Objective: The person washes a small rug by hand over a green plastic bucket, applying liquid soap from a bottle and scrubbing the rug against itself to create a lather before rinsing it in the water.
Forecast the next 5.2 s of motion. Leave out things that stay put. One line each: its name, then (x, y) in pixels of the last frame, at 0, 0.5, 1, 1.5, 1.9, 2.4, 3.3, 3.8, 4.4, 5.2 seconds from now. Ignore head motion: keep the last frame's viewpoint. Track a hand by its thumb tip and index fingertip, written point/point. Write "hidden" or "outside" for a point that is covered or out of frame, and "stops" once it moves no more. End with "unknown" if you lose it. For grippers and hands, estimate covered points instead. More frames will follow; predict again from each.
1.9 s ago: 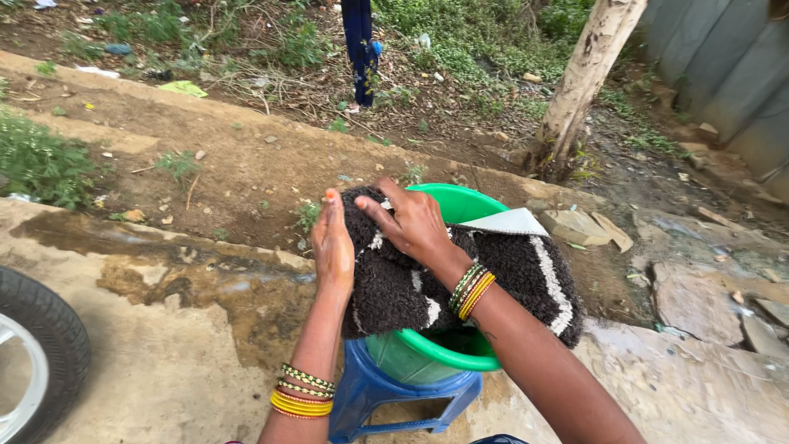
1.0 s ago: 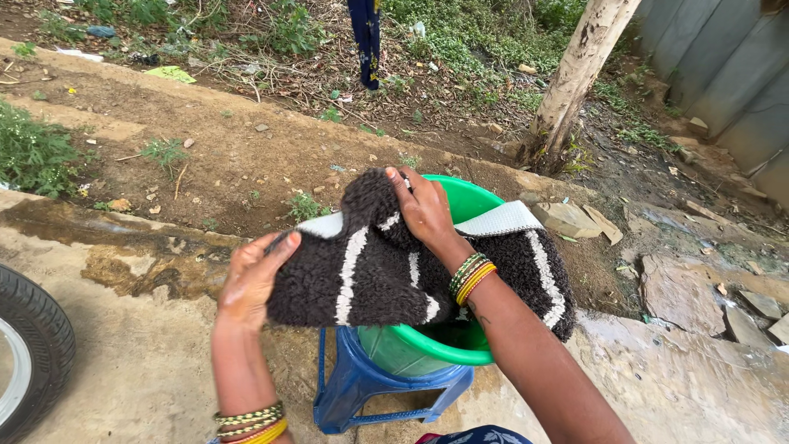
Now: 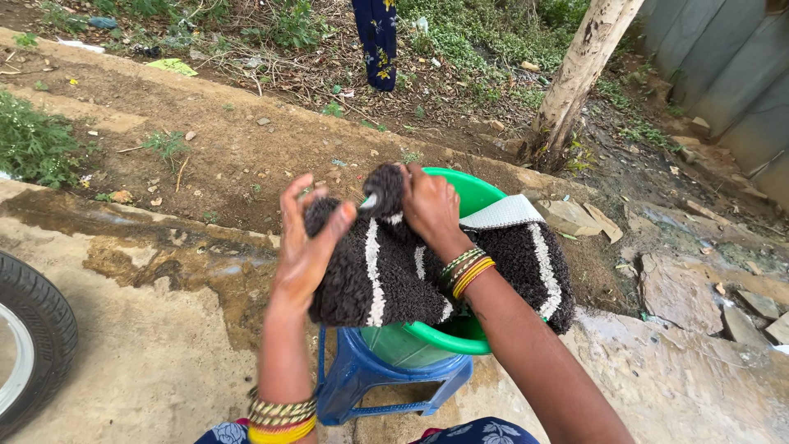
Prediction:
dark brown shaggy rug with white stripes: (425, 265) (422, 252) (471, 254) (460, 262) (468, 266) (460, 263) (458, 257) (469, 260) (452, 227) (451, 247)
left hand: (347, 219)/(307, 182) (329, 257)/(326, 235) (369, 191)/(353, 177) (340, 186)/(344, 186) (363, 186)/(349, 163) (343, 172)/(345, 188) (355, 197)/(338, 153) (424, 217)/(405, 186) (332, 107)/(332, 124) (348, 143)/(332, 150)
right hand: (402, 169)/(409, 183) (426, 148)/(427, 163) (378, 205)/(378, 214) (349, 239)/(387, 177) (354, 267)/(373, 175) (353, 237)/(356, 204) (352, 233)/(387, 171) (358, 272)/(357, 209) (346, 193)/(360, 130) (355, 259)/(375, 200)

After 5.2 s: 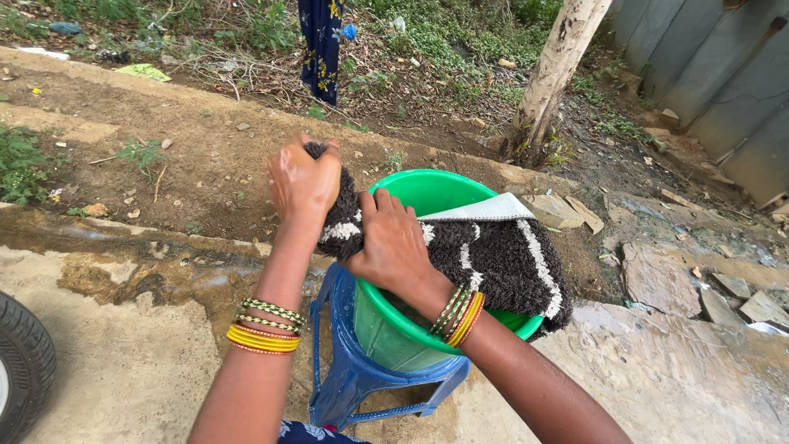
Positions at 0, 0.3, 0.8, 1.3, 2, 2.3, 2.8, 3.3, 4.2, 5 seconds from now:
dark brown shaggy rug with white stripes: (441, 247) (430, 241) (439, 232) (439, 228) (448, 234) (444, 231) (444, 232) (399, 235) (409, 228) (408, 230)
left hand: (334, 145)/(318, 152) (334, 246)/(334, 196) (326, 199)/(340, 175) (324, 235)/(314, 219) (340, 243)/(308, 181) (336, 269)/(338, 223) (334, 247)/(312, 209) (340, 283)/(360, 177) (438, 252)/(426, 260) (428, 256)/(424, 260)
right hand: (345, 263)/(364, 202) (354, 237)/(358, 195) (357, 235)/(364, 186) (371, 228)/(376, 185) (374, 224)/(376, 187) (372, 229)/(371, 185) (373, 230)/(371, 185) (427, 273)/(438, 208) (442, 274)/(456, 266) (438, 264)/(441, 259)

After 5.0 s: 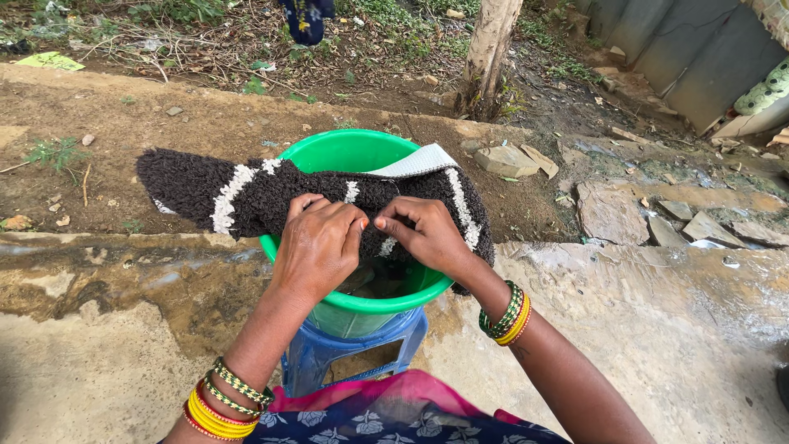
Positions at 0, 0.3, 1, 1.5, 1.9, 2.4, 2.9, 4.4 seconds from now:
left hand: (362, 220)/(359, 225) (370, 235)/(363, 221) (368, 232)/(362, 223) (369, 231)/(363, 225) (380, 237)/(361, 231) (370, 233)/(353, 236) stops
right hand: (376, 227)/(380, 223) (377, 225)/(389, 220) (388, 224)/(418, 227) (391, 228)/(422, 231) (435, 207)/(446, 171) (414, 198)/(424, 165) (431, 183)/(444, 148) (401, 233)/(397, 187)

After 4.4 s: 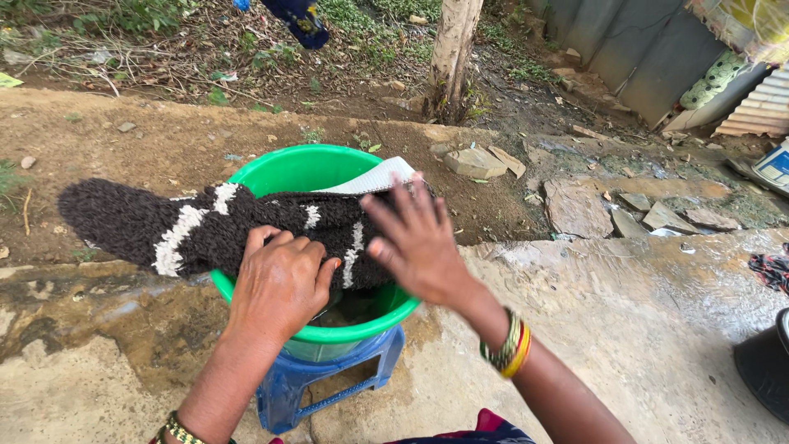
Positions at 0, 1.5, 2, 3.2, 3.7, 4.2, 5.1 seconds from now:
dark brown shaggy rug with white stripes: (296, 220) (304, 225) (322, 227) (321, 240) (339, 81) (334, 124) (317, 228)
left hand: (336, 261)/(316, 264) (340, 262)/(321, 263) (338, 266)/(316, 266) (270, 210)/(262, 204) (72, 45)/(37, 41) (116, 8)/(73, 6) (486, 186)/(460, 123)
right hand: (369, 254)/(364, 206) (424, 242)/(414, 234) (516, 168)/(521, 148) (465, 202)/(475, 184) (622, 16)/(637, 15) (676, 47)/(697, 40) (506, 136)/(522, 93)

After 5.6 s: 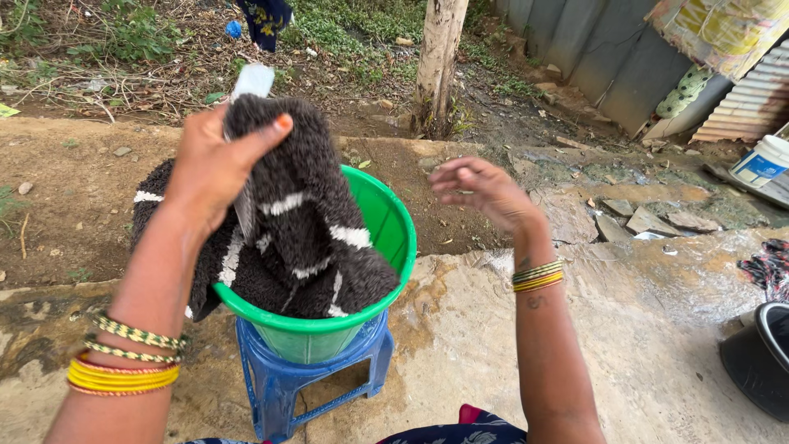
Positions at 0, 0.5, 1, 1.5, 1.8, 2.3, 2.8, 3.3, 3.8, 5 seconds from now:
dark brown shaggy rug with white stripes: (277, 222) (300, 216) (284, 234) (246, 253) (255, 253) (238, 249) (233, 253) (241, 251) (241, 253) (247, 246)
left hand: (291, 128)/(290, 119) (339, 107)/(345, 106) (218, 198)/(217, 205) (287, 235)/(269, 206) (244, 218)/(259, 228) (271, 260)/(278, 254) (265, 258)/(278, 254) (266, 257)/(279, 248) (264, 264)/(285, 253) (255, 250)/(266, 229)
right hand: (458, 177)/(440, 177) (380, 200)/(371, 201) (419, 157)/(411, 154) (297, 201)/(296, 188) (287, 193)/(293, 228) (262, 218)/(290, 255) (256, 281)/(285, 293) (268, 307)/(286, 312) (260, 304)/(294, 313) (278, 195)/(318, 198)

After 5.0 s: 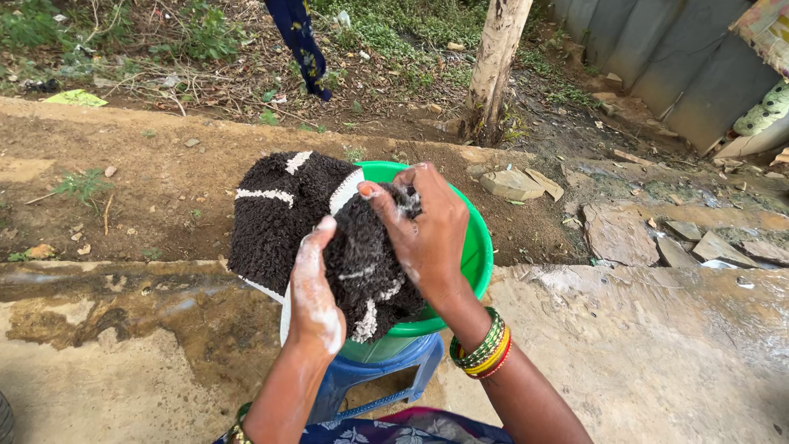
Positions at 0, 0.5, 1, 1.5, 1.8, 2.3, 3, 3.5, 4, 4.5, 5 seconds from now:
dark brown shaggy rug with white stripes: (320, 241) (306, 239) (305, 244) (296, 238) (308, 241) (293, 247) (303, 245) (295, 240) (300, 233) (304, 239) (315, 245)
left hand: (323, 244)/(332, 225) (337, 249)/(357, 247) (330, 252)/(346, 249) (325, 230)/(335, 245) (333, 236)/(350, 239) (328, 238)/(344, 238) (347, 248)/(359, 239) (324, 250)/(322, 237) (294, 247)/(339, 254) (329, 226)/(350, 216) (325, 217)/(336, 220)
right hand: (362, 194)/(396, 200) (346, 215)/(362, 240) (345, 220)/(359, 248) (294, 260)/(318, 281) (345, 198)/(358, 226) (326, 213)/(344, 243) (364, 197)/(371, 227) (335, 215)/(347, 243) (297, 269)/(318, 288) (353, 204)/(361, 208) (327, 290)/(331, 205)

